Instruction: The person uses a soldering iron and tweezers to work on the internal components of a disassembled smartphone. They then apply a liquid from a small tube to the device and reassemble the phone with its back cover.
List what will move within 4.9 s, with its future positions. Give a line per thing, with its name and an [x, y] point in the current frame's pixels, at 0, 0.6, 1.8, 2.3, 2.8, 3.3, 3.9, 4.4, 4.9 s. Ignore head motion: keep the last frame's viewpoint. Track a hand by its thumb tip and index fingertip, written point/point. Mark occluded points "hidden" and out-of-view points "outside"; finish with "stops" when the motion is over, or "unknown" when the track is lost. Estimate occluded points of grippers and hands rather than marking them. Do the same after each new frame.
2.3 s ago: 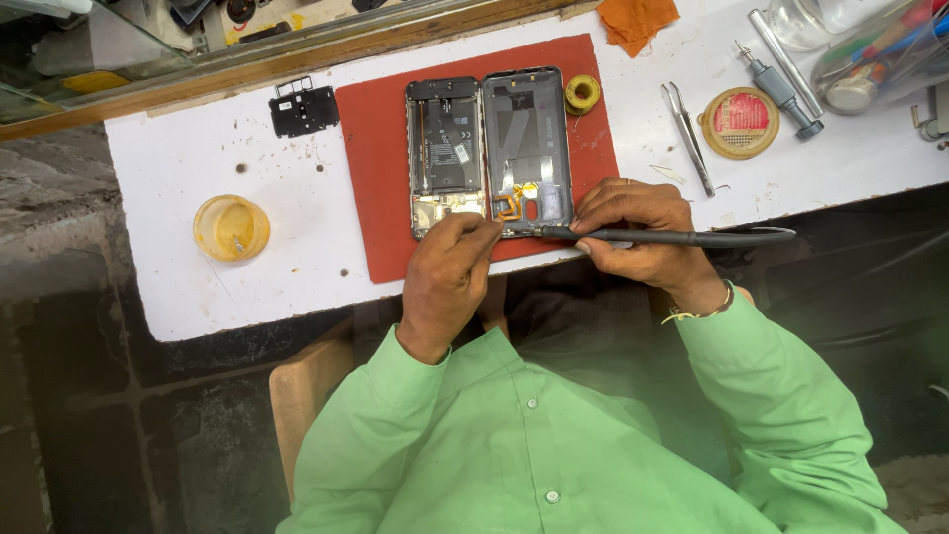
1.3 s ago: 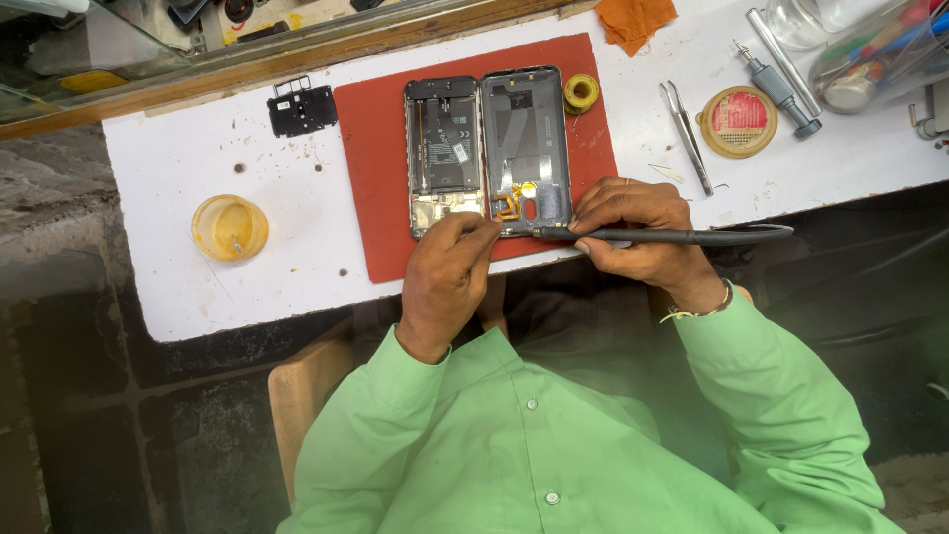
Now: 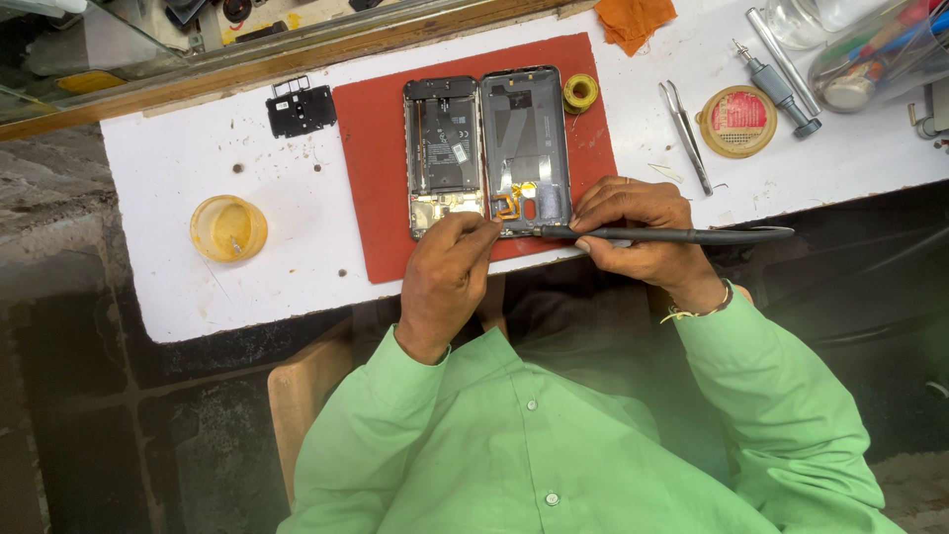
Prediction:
black soldering iron: hidden [652, 234] [662, 227] [662, 228] [662, 228] [669, 223] [667, 211] stops

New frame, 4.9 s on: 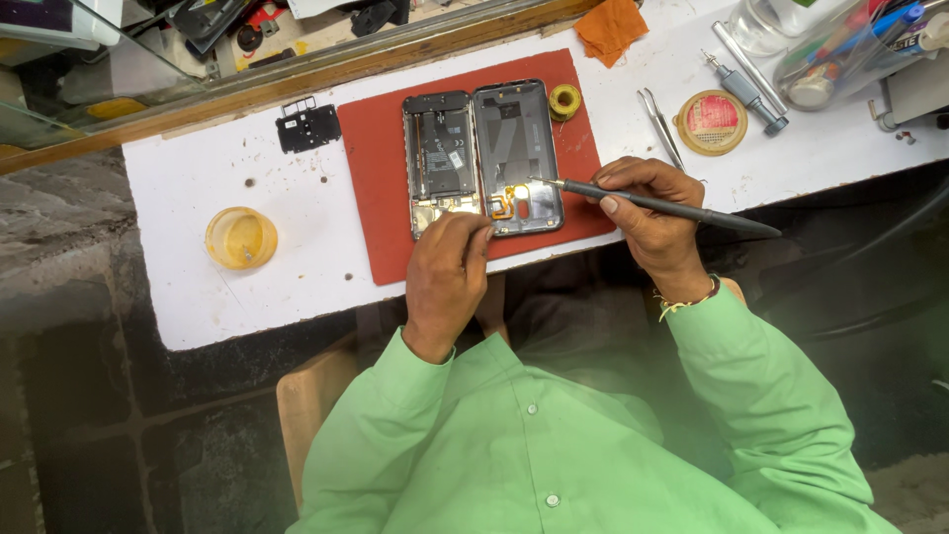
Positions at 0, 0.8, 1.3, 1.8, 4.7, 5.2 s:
black soldering iron: [657, 205] outside outside hidden hidden hidden
left hand: [489, 229]/[485, 224] [450, 238]/[446, 228] [402, 226]/[393, 215] [398, 225]/[385, 221] [411, 341]/[402, 325] [410, 343]/[401, 327]
right hand: [602, 200]/[605, 185] outside outside unknown

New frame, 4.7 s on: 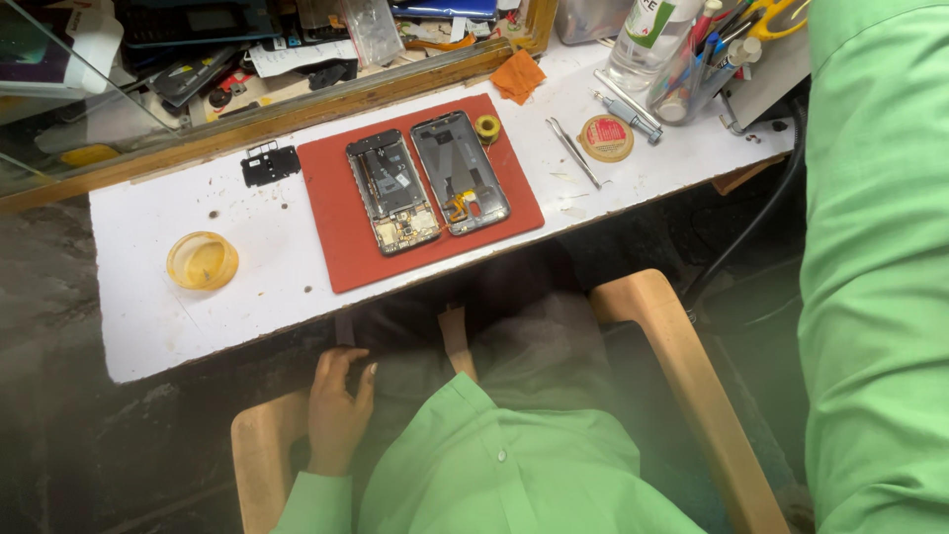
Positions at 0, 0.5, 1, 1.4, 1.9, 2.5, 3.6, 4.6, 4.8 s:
white and purple toothbrush: hidden hidden [720, 137] [475, 391] [461, 383] [491, 268] [482, 269] [521, 189] [522, 191]
left hand: [373, 367]/[364, 353] [372, 368]/[363, 353] [389, 369]/[381, 355] [470, 362]/[455, 325] [438, 335]/[419, 304] [419, 255]/[416, 236] [416, 257]/[419, 229] [465, 229]/[456, 216] [464, 227]/[456, 217]

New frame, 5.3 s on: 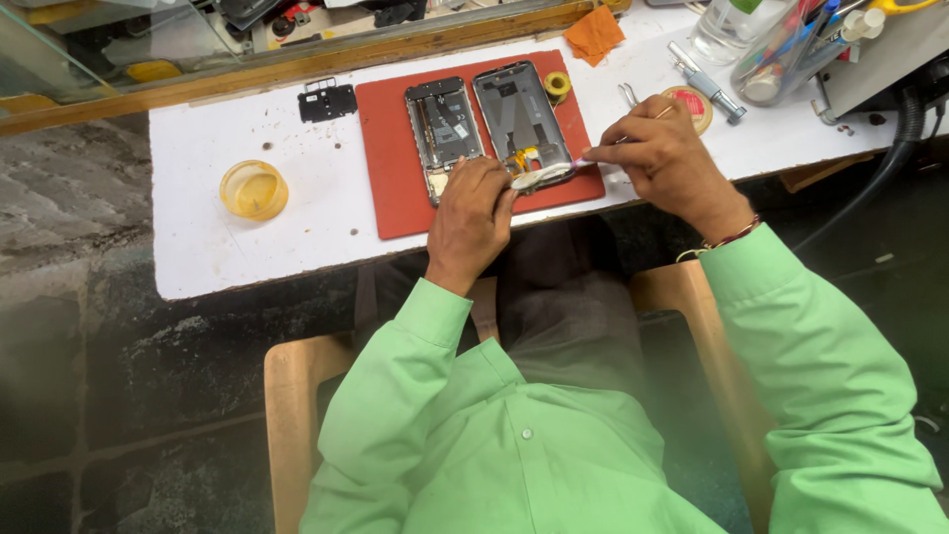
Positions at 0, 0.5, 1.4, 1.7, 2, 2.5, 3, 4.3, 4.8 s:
opened smartphone body: [445, 139] [445, 139] [446, 140] [447, 141] [447, 141] [449, 139] [448, 137] [457, 143] [458, 171]
patterned phone back cover: [523, 126] [523, 127] [522, 127] [522, 127] [522, 127] [522, 127] [516, 126] [539, 124] [532, 104]
white and purple toothbrush: [578, 163] [649, 101] [681, 76] stops
small yellow solder spool: [556, 86] [556, 86] [556, 86] [555, 86] [595, 63] [609, 68] stops
left hand: [515, 193]/[509, 181] [515, 192]/[510, 178] [513, 196]/[505, 159] [510, 196]/[504, 163] [510, 196]/[504, 163] [482, 175]/[468, 147] [492, 125]/[415, 92] [422, 129]/[495, 73] [420, 185]/[444, 112]
right hand: [622, 151]/[587, 153] [693, 105]/[665, 102] [611, 102]/[614, 79] [549, 74]/[535, 56] [578, 54]/[582, 40] [577, 136]/[588, 109] [520, 153]/[572, 88] [555, 134]/[581, 81] [567, 110]/[585, 55]

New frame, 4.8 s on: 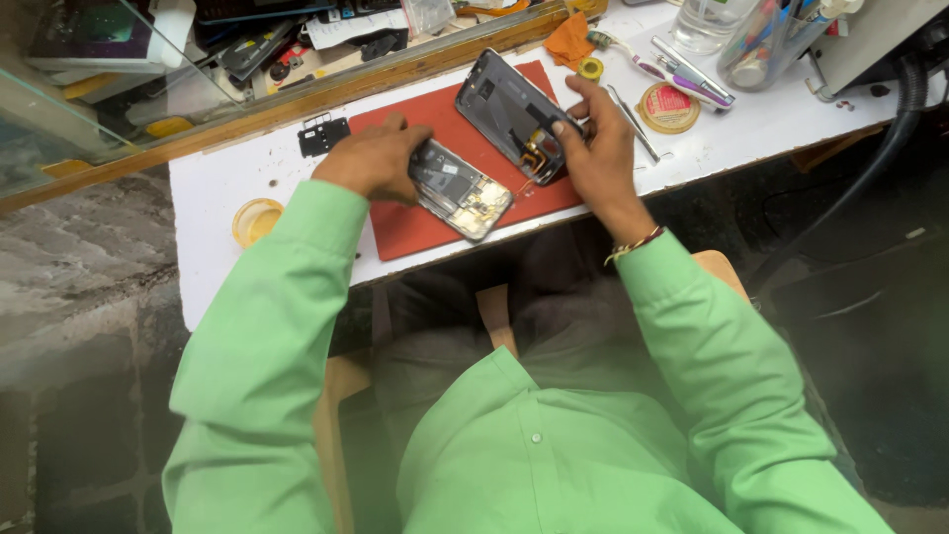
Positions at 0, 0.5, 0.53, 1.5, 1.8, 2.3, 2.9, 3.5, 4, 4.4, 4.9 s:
opened smartphone body: [452, 187] [452, 195] [452, 196] [457, 215] [445, 197] [461, 195] [460, 204] [458, 194] [477, 191] stops
patterned phone back cover: [515, 116] [457, 110] [453, 115] [452, 187] [448, 179] [460, 164] [458, 168] [469, 165] [499, 171] stops
left hand: [417, 203]/[435, 131] [440, 200]/[382, 136] [441, 193]/[373, 129] [431, 227]/[403, 167] [426, 208]/[394, 144] [442, 146]/[449, 89] [499, 249]/[422, 200] [473, 244]/[422, 157] [463, 254]/[446, 145] [456, 254]/[425, 166] [457, 237]/[420, 149]
right hand: [551, 117]/[562, 63] [516, 112]/[502, 86] [514, 118]/[499, 96] [486, 236]/[480, 141] [481, 238]/[482, 134] [463, 270]/[504, 173] [559, 192]/[537, 137] [496, 181]/[427, 142] [531, 197]/[482, 131] [529, 210]/[490, 134] [523, 201]/[486, 137]

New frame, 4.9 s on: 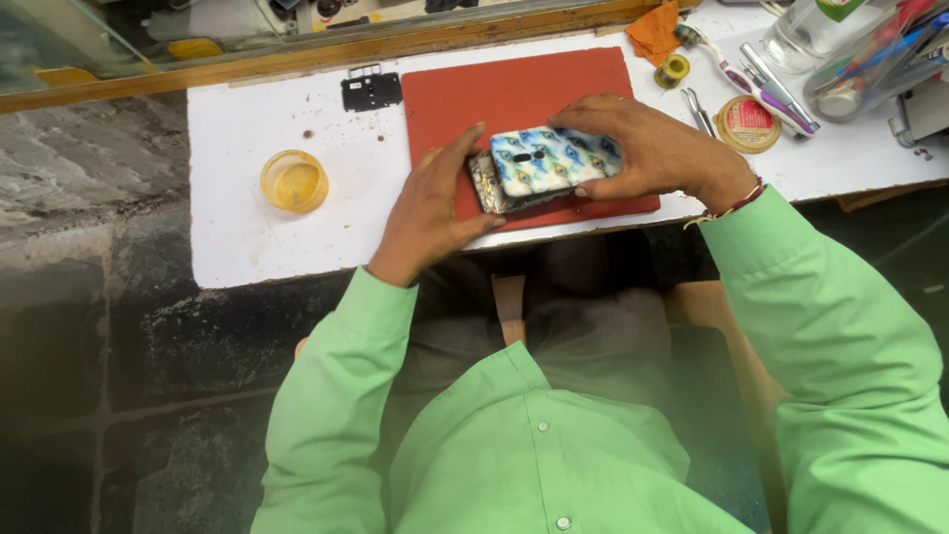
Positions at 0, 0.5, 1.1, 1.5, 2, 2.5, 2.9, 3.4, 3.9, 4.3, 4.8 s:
opened smartphone body: [535, 178] [548, 172] stops
patterned phone back cover: [556, 160] [555, 145] [551, 139] [559, 139] [560, 130] [556, 137] stops
left hand: [500, 226]/[478, 124] [504, 199]/[489, 110] [501, 162]/[492, 136] [497, 165]/[491, 138] [497, 162]/[492, 134] [502, 157]/[483, 126] [500, 180]/[490, 137] [501, 170]/[486, 128] [505, 173]/[491, 136] [500, 177]/[494, 143] [497, 184]/[493, 146]
right hand: [580, 200]/[551, 123] [566, 178]/[551, 124] [558, 147]/[562, 114] [524, 177]/[526, 163] [510, 159]/[510, 150] [520, 181]/[520, 175] [517, 185]/[515, 175] [513, 186]/[517, 180] [513, 194]/[511, 183] [515, 197]/[510, 184] [532, 191]/[532, 182]

